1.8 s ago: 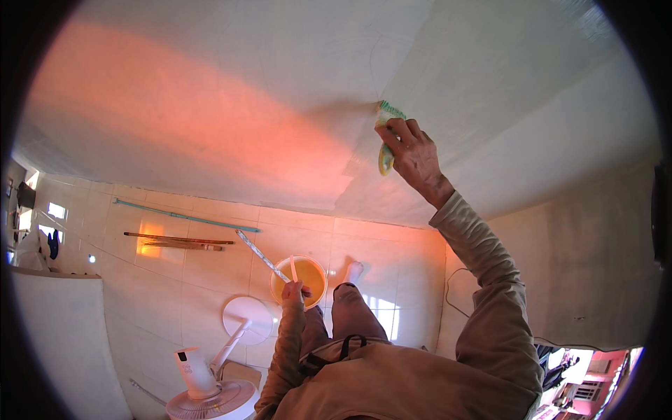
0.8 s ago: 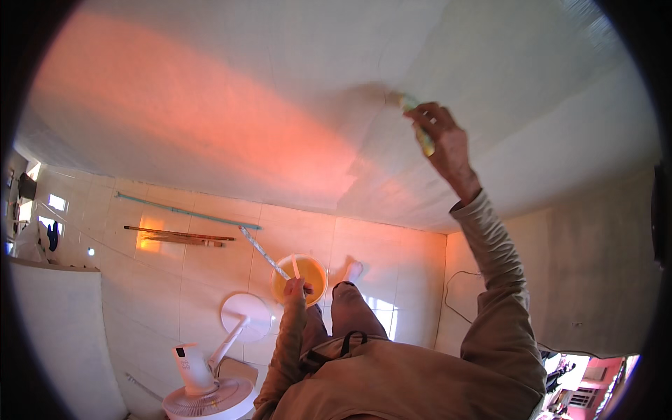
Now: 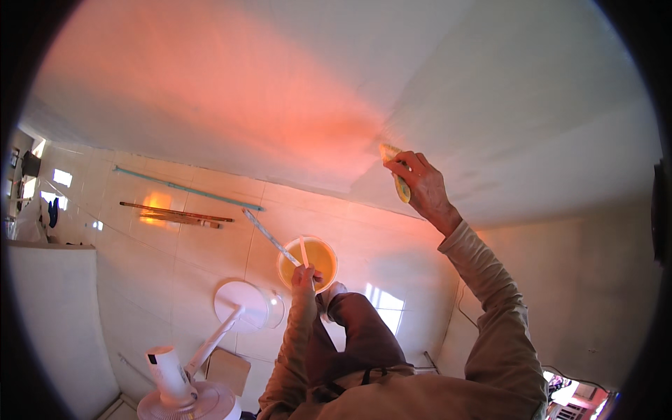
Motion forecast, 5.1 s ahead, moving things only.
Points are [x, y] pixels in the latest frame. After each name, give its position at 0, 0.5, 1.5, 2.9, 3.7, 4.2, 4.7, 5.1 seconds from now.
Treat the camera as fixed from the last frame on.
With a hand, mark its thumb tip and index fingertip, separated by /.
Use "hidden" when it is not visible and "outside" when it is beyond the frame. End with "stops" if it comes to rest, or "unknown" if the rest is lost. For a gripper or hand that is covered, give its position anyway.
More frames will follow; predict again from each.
yellow-handled paintbrush: [397, 170] [390, 168] [390, 99] [357, 170] [375, 128] [412, 114] [364, 152] [355, 164]
white bucket of yellow liquid: [307, 265] [305, 245] [303, 236] [299, 236] stops
long gray stirring stick: [279, 246] [284, 230] [282, 217] [280, 220] stops
left hand: [310, 266]/[314, 270] [305, 245]/[308, 248] [302, 227]/[305, 230] [300, 229]/[302, 232] stops
right hand: [400, 181]/[389, 164] [395, 170]/[384, 159] [390, 103]/[384, 95] [362, 175]/[354, 168] [381, 134]/[367, 127] [405, 116]/[410, 106] [370, 154]/[363, 151] [410, 70]/[413, 59]

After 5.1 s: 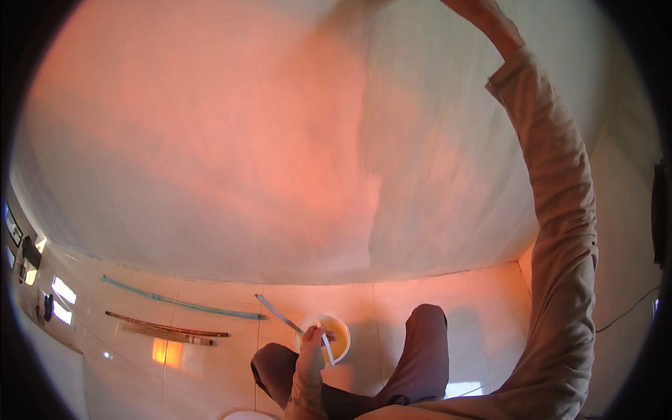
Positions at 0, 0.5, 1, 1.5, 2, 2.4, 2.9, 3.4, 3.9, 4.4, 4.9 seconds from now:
yellow-handled paintbrush: [384, 182] [375, 215] [343, 313] [320, 332] [322, 343] [356, 318] [384, 256] [360, 254] [361, 266] [358, 276] [359, 281]
left hand: [321, 327]/[325, 330] [320, 329]/[325, 332] [312, 338]/[310, 336] [312, 337]/[310, 335] [311, 340]/[308, 337] [308, 340]/[302, 335] [358, 353]/[359, 335] [393, 387]/[396, 376] [376, 394]/[392, 373] [378, 388]/[390, 372] [371, 391]/[381, 373]
right hand: outside [383, 223]/[371, 216] [339, 316]/[341, 314] [315, 334]/[317, 331] [323, 346]/[319, 339] [369, 314]/[362, 311] [382, 260]/[382, 250] [363, 257]/[356, 254] [366, 269]/[357, 266] [364, 278]/[354, 275] [365, 282]/[354, 280]

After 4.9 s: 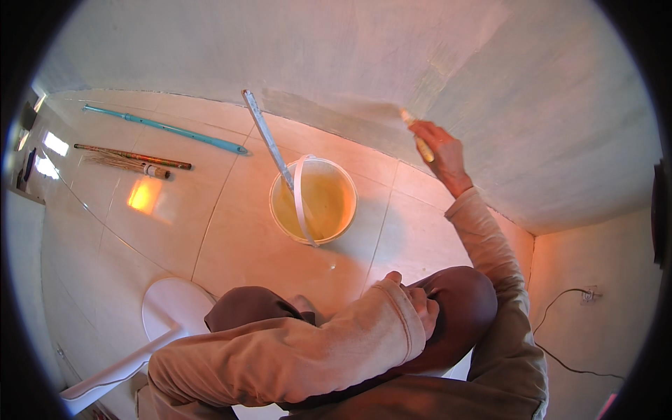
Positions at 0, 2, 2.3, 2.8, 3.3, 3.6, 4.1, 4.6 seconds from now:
yellow-handled paintbrush: [417, 135] [404, 148] [392, 157] [415, 135] [471, 85] [509, 47] [469, 85] [516, 17]
left hand: [389, 329]/[421, 301] [368, 320]/[405, 298] [372, 325]/[403, 301] [369, 324]/[400, 299] [360, 323]/[398, 298] [356, 325]/[401, 296] [370, 323]/[399, 299] [376, 320]/[395, 297]
right hand: [423, 143]/[412, 128] [406, 160]/[397, 151] [399, 165]/[390, 158] [422, 146]/[412, 137] [476, 95]/[464, 82] [510, 54]/[501, 40] [476, 94]/[466, 81] [516, 27]/[506, 8]

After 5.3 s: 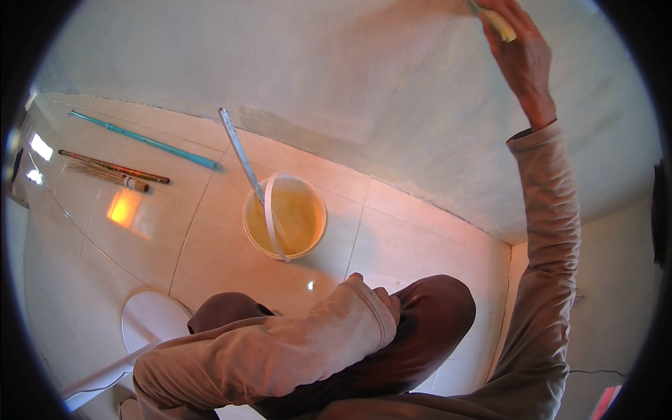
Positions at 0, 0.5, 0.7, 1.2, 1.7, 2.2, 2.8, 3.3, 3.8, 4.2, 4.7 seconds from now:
yellow-handled paintbrush: [490, 15] [385, 112] [382, 119] [440, 28] [455, 40] [419, 58] [481, 11] [380, 133] [396, 136] [416, 107] [351, 188]
left hand: [353, 332]/[366, 310] [348, 332]/[363, 314] [344, 336]/[364, 317] [326, 340]/[362, 312] [335, 337]/[365, 312] [351, 334]/[361, 314] [346, 331]/[361, 310] [339, 336]/[351, 314] [346, 335]/[350, 321] [348, 340]/[348, 325] [349, 361]/[351, 345]
right hand: [476, 14]/[472, 1] [386, 122]/[381, 113] [391, 125]/[380, 112] [444, 39]/[433, 21] [451, 49]/[445, 33] [424, 68]/[417, 56] [479, 10]/outside [380, 147]/[375, 137] [406, 146]/[390, 134] [420, 121]/[407, 107] [357, 197]/[347, 187]

